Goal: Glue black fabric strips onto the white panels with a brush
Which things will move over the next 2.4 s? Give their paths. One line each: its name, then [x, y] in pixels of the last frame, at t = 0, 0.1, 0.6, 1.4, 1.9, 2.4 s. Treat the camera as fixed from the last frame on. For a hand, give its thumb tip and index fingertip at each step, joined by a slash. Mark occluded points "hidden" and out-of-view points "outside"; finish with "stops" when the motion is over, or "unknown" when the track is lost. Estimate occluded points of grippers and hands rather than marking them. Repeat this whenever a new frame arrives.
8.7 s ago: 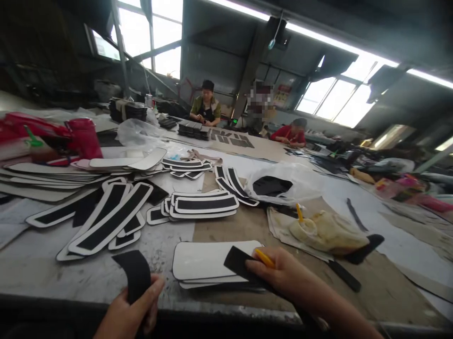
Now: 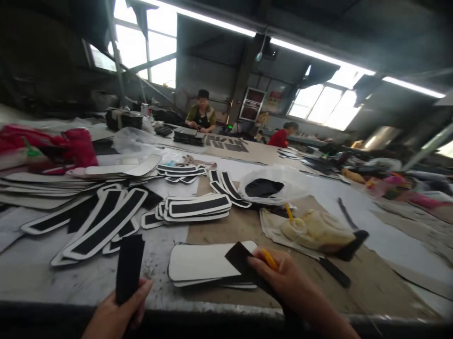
bunch of black fabric strips: [129, 269] [134, 264] [159, 244] [162, 244] stops
yellow-handled glue brush: [270, 261] [241, 257] [195, 246] [253, 244] [248, 248] [249, 249]
black fabric strip: [249, 266] [223, 267] [201, 264] [211, 260] [211, 262] [213, 264]
left hand: [153, 280]/[147, 288] [156, 271]/[149, 279] [172, 250]/[169, 259] [177, 257]/[168, 260] stops
right hand: [249, 257]/[258, 271] [229, 261]/[240, 272] [190, 257]/[194, 260] [247, 249]/[250, 254] [245, 252]/[247, 252] [246, 254]/[247, 255]

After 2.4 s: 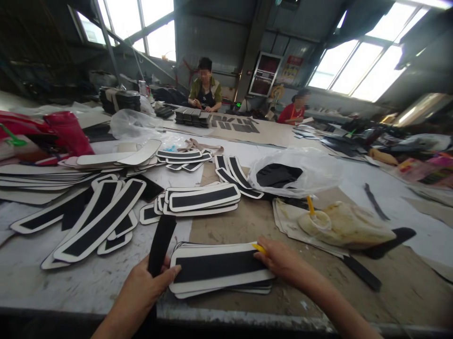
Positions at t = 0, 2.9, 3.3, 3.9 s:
bunch of black fabric strips: [161, 246] [124, 264] [131, 238] [142, 211]
yellow-handled glue brush: [260, 249] [315, 289] [280, 242] [266, 215]
black fabric strip: [218, 266] [219, 278] [207, 248] [199, 196]
white rounded panel: [218, 266] [218, 281] [207, 250] [199, 197]
left hand: [178, 263]/[169, 264] [136, 265]/[140, 301] [154, 243]/[143, 265] [163, 218]/[156, 225]
right hand: [256, 254]/[258, 255] [292, 269]/[292, 293] [259, 231]/[268, 248] [256, 181]/[254, 196]

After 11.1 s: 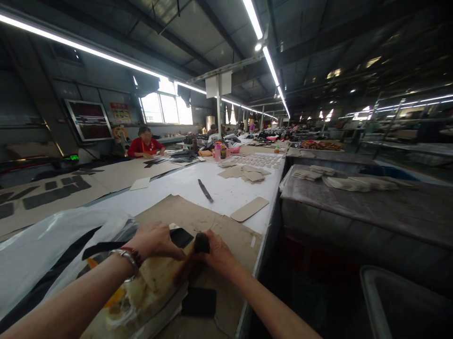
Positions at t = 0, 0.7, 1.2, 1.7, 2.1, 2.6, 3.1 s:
bunch of black fabric strips: [177, 237] [167, 236] [167, 235] [168, 235] [167, 231] [163, 233] [162, 233]
yellowed plastic glue jug: [156, 281] [146, 286] [145, 286] [150, 282] [155, 277] [151, 281] [150, 279]
black cone-shaped spool: [202, 244] [209, 236] [202, 253] [197, 258] [199, 254] [203, 253] [203, 251]
left hand: [186, 255]/[170, 243] [176, 250]/[158, 237] [175, 251]/[157, 236] [176, 251]/[158, 244] [173, 242]/[154, 248] [170, 245]/[150, 252] [170, 248]/[148, 253]
right hand: [196, 257]/[200, 237] [205, 235]/[212, 228] [208, 252]/[205, 248] [202, 269]/[198, 247] [202, 270]/[196, 245] [212, 269]/[203, 233] [215, 259]/[205, 239]

